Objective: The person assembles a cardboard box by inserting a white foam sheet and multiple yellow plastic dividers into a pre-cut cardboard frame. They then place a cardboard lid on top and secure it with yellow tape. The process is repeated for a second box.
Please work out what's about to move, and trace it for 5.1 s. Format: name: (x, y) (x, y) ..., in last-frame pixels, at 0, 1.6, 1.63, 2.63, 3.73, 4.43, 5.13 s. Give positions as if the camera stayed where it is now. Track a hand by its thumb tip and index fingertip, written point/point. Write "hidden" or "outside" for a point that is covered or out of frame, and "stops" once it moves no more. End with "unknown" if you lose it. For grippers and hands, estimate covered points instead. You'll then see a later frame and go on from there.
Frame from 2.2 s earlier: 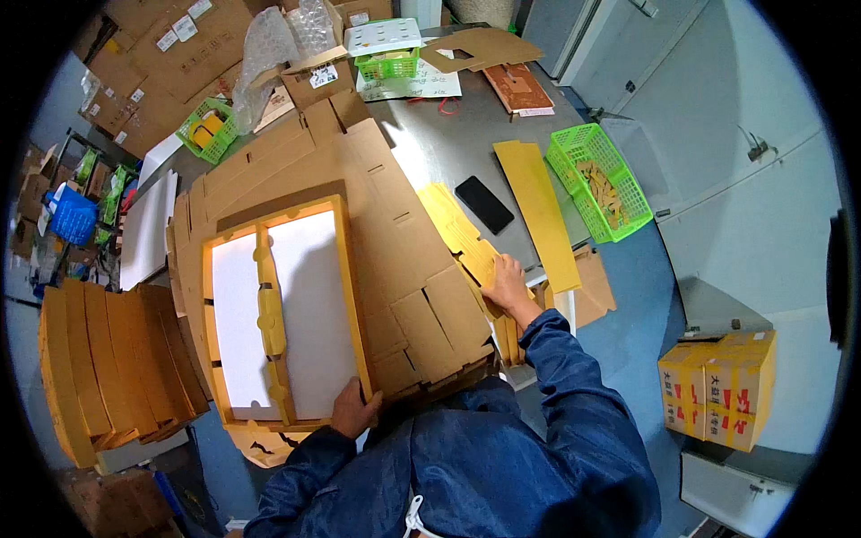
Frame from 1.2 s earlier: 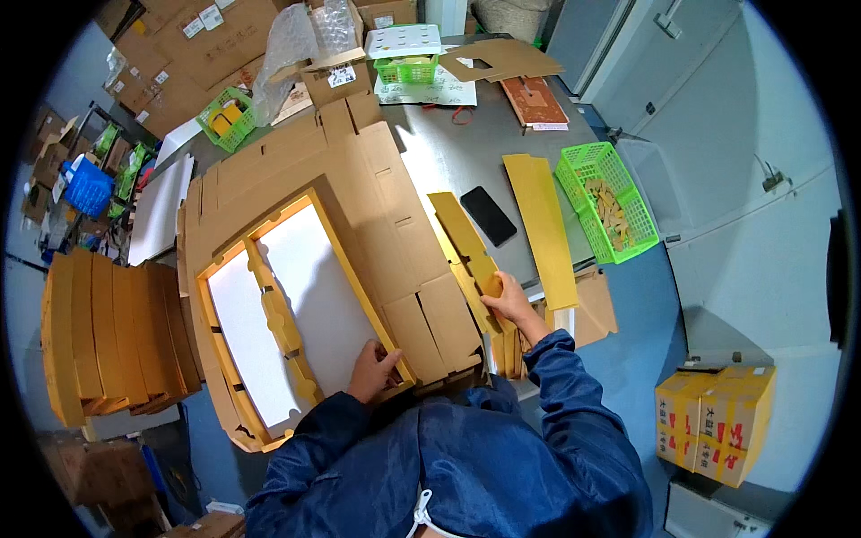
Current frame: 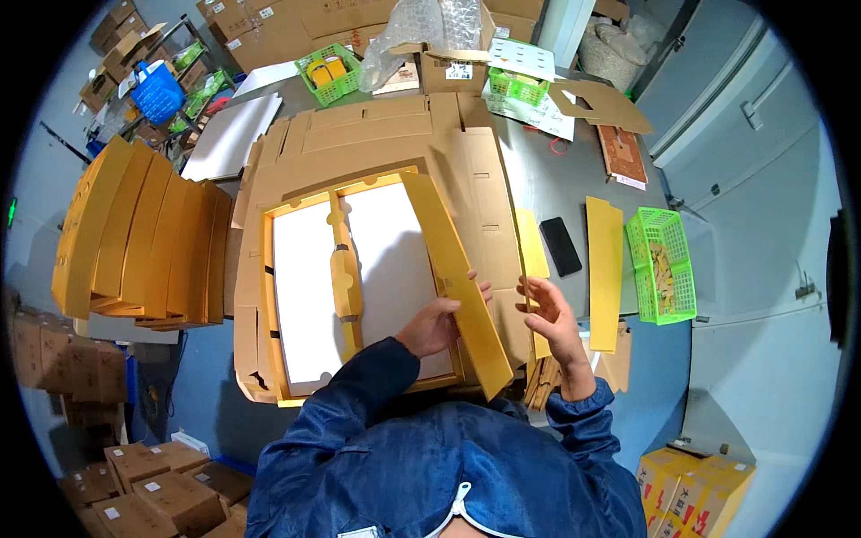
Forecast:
yellow cardboard tray with white foam lining: (352, 285) (352, 285) (352, 285) (352, 285) (370, 285) (356, 285) (352, 292)
yellow divider strip: (457, 282) (330, 316) (329, 317) (352, 346) (354, 248) (336, 247) (342, 247)
yellow divider strip: (525, 289) hidden hidden hidden hidden (415, 296) (415, 296)
left hand: (458, 301)/(475, 276) (292, 309)/(310, 296) (290, 309)/(309, 297) (288, 379)/(285, 365) (296, 295)/(284, 290) (326, 251)/(324, 242) (349, 265)/(342, 263)
right hand: (526, 316)/(528, 279) (393, 380)/(396, 315) (391, 380)/(395, 317) (448, 326)/(436, 302) (301, 270)/(308, 261) (349, 255)/(361, 244) (349, 253)/(366, 254)

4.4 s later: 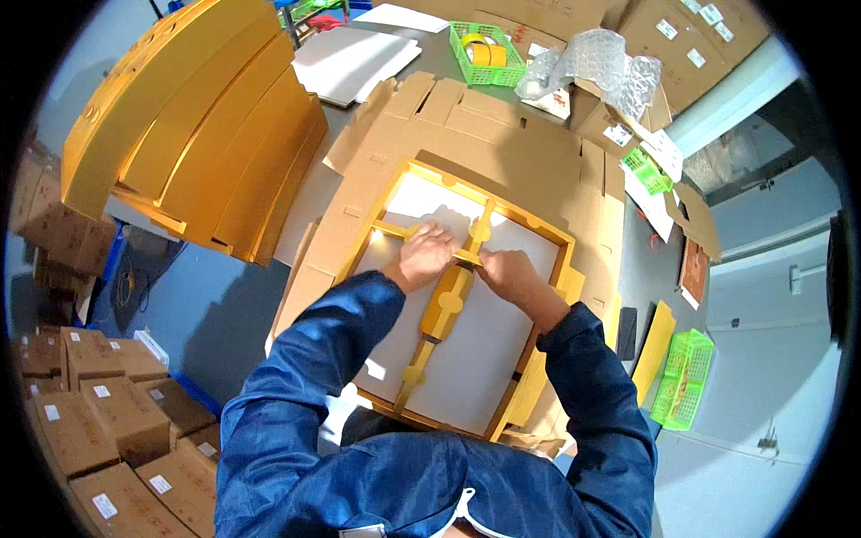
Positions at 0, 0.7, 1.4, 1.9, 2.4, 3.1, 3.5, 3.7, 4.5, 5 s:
yellow cardboard tray with white foam lining: (455, 296) (442, 299) (442, 297) (444, 298) (444, 299) (445, 296) (445, 295) (444, 295) (486, 290) (480, 299)
yellow divider strip: (464, 256) (465, 255) (463, 257) (464, 253) (463, 258) (460, 259) (454, 263) (450, 265) (436, 271) (449, 281)
left hand: (457, 257)/(457, 245) (463, 277)/(456, 271) (462, 275)/(458, 269) (461, 275)/(460, 260) (464, 277)/(465, 262) (534, 297)/(535, 282) (514, 288)/(514, 283) (514, 287)/(516, 281) (411, 367)/(415, 356) (423, 272)/(434, 256)
right hand: (473, 270)/(486, 263) (475, 267)/(486, 274) (472, 268)/(484, 268) (476, 266)/(487, 264) (474, 271)/(483, 267) (524, 335)/(542, 325) (521, 334)/(531, 335) (520, 332)/(528, 329) (481, 312)/(478, 305) (454, 315)/(468, 309)

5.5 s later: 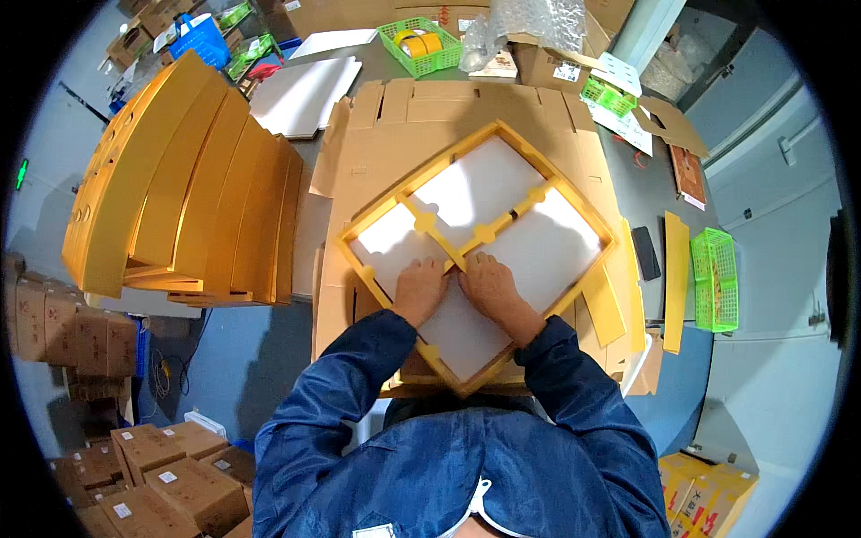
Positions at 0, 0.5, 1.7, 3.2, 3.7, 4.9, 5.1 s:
yellow cardboard tray with white foam lining: (478, 249) (473, 248) (435, 247) (456, 252) stops
yellow divider strip: (447, 252) (449, 261) (417, 275) (463, 283) stops
yellow divider strip: (599, 293) (599, 293) (618, 254) (489, 302) (464, 306) (520, 293) (506, 259)
left hand: (445, 277)/(437, 270) (454, 277)/(446, 270) (500, 364)/(495, 337) (439, 264)/(462, 252) (382, 274)/(397, 257) (447, 315)/(444, 300) (432, 277)/(425, 266)
right hand: (464, 274)/(472, 267) (467, 280)/(476, 278) (605, 278)/(621, 272) (528, 384)/(540, 322) (538, 356)/(544, 333) (487, 311)/(472, 269) (447, 274)/(452, 260)

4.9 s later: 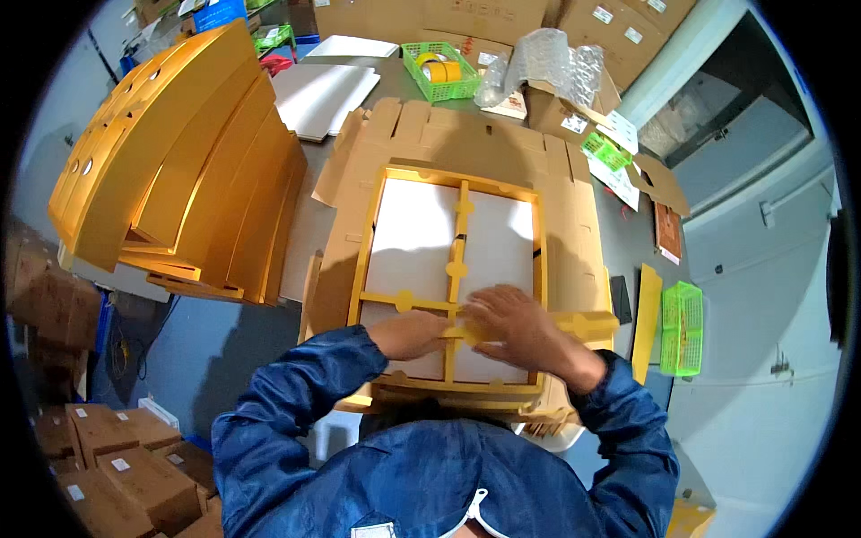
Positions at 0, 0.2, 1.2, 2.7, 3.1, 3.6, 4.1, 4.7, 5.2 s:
yellow cardboard tray with white foam lining: (455, 282) (455, 282) (454, 278) (458, 273) (449, 281) (443, 276) (444, 269) (469, 265) (462, 277)
yellow divider strip: (447, 307) (447, 307) (447, 307) (447, 307) (447, 307) (447, 307) (447, 307) (468, 309) (463, 316)
yellow divider strip: (518, 327) (508, 296) (455, 238) (459, 238) (461, 241) (453, 245) (452, 235) (472, 231) (460, 237)
left hand: (443, 340)/(440, 325) (433, 302)/(426, 290) (422, 251)/(424, 222) (487, 249)/(475, 237) (521, 259)/(513, 251) (503, 259)/(500, 253) (509, 254)/(506, 248) (485, 241)/(487, 218) (381, 356)/(372, 345)
right hand: (486, 340)/(479, 300) (449, 301)/(455, 289) (465, 245)/(476, 224) (508, 239)/(512, 221) (523, 295)/(535, 286) (520, 295)/(532, 287) (525, 287)/(533, 279) (547, 267)/(551, 257) (476, 371)/(490, 365)

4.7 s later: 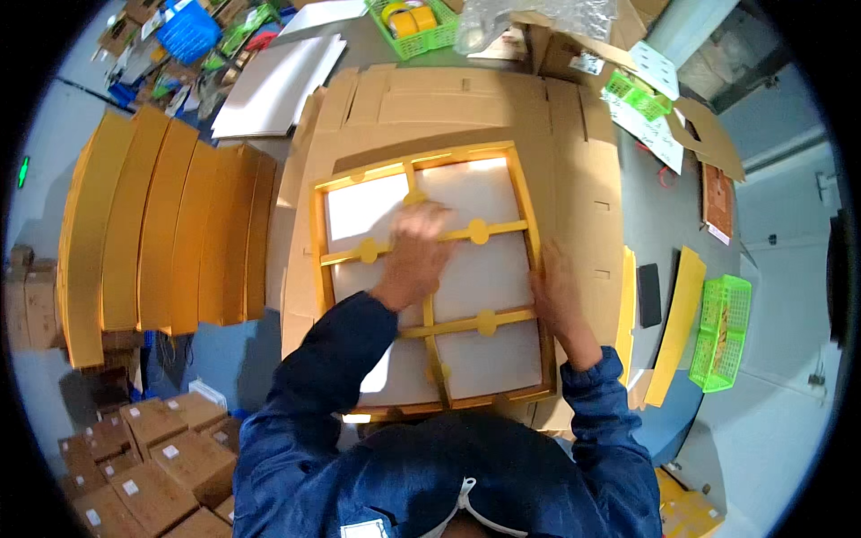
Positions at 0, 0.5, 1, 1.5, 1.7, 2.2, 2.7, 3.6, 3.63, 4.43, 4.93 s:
yellow cardboard tray with white foam lining: (428, 280) (441, 278) (444, 291) (450, 289) (450, 291) (454, 276) (451, 284) (452, 316) (447, 311) (450, 295) (459, 291)
yellow divider strip: (433, 328) (451, 315) (444, 320) (451, 321) (456, 317) (477, 301) (485, 310) (502, 328) (497, 327) (494, 303) (511, 307)
yellow divider strip: (425, 241) (429, 235) (443, 249) (452, 245) (447, 239) (442, 226) (422, 249) (415, 301) (410, 299) (405, 287) (431, 279)
left hand: (445, 250)/(443, 221) (355, 369)/(351, 353) (351, 348)/(330, 320) (356, 352)/(341, 320) (377, 361)/(355, 331) (457, 319)/(451, 310) (424, 293)/(422, 271) (395, 304)/(407, 292) (393, 304)/(405, 293) (326, 324)/(323, 303) (352, 317)/(346, 300)
right hand: (538, 272)/(544, 257) (444, 393)/(464, 384) (436, 346)/(462, 333) (449, 307)/(462, 283) (459, 299)/(475, 280) (473, 320)/(485, 318) (486, 312)/(503, 293) (439, 326)/(428, 303) (437, 326)/(427, 301) (541, 376)/(552, 350) (558, 365)/(576, 348)

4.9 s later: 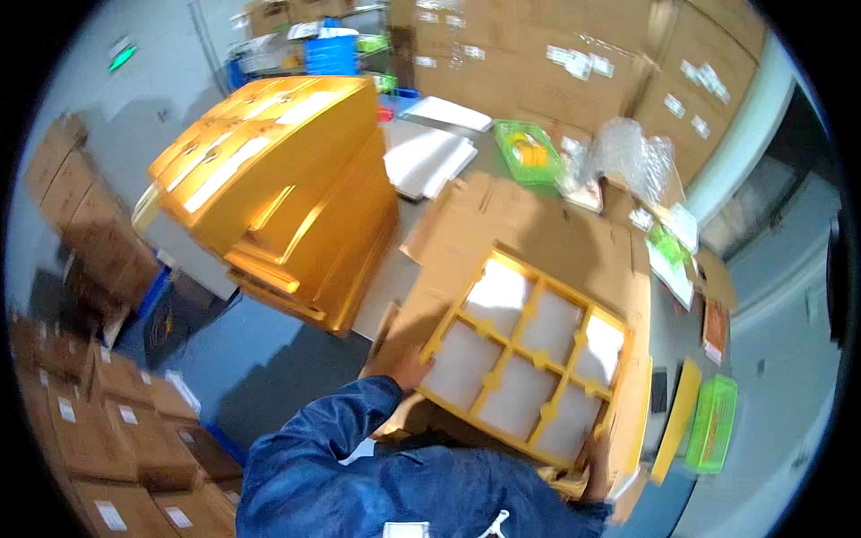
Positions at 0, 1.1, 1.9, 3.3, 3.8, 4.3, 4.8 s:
yellow cardboard tray with white foam lining: (527, 360) (228, 82) (235, 126) (281, 105) stops
yellow divider strip: (565, 377) (241, 60) (228, 99) hidden hidden hidden hidden
yellow divider strip: (509, 347) (164, 73) (185, 121) hidden hidden hidden hidden
flat die-cut cardboard box blank: (518, 316) (518, 316) (518, 316) (505, 336) (511, 338) (521, 341) (512, 341)
left hand: (434, 362)/(429, 348) (199, 342)/(194, 319) (241, 246)/(235, 230) (395, 303)/(379, 297) (404, 307)/(401, 292) (443, 299)/(447, 297) (443, 322)/(431, 302)
right hand: (588, 432)/(603, 419) (328, 64)/(326, 72) (270, 122)/(301, 112) (633, 373)/(642, 369) (631, 370)/(637, 360) (627, 353)/(626, 351) (600, 365)/(609, 361)

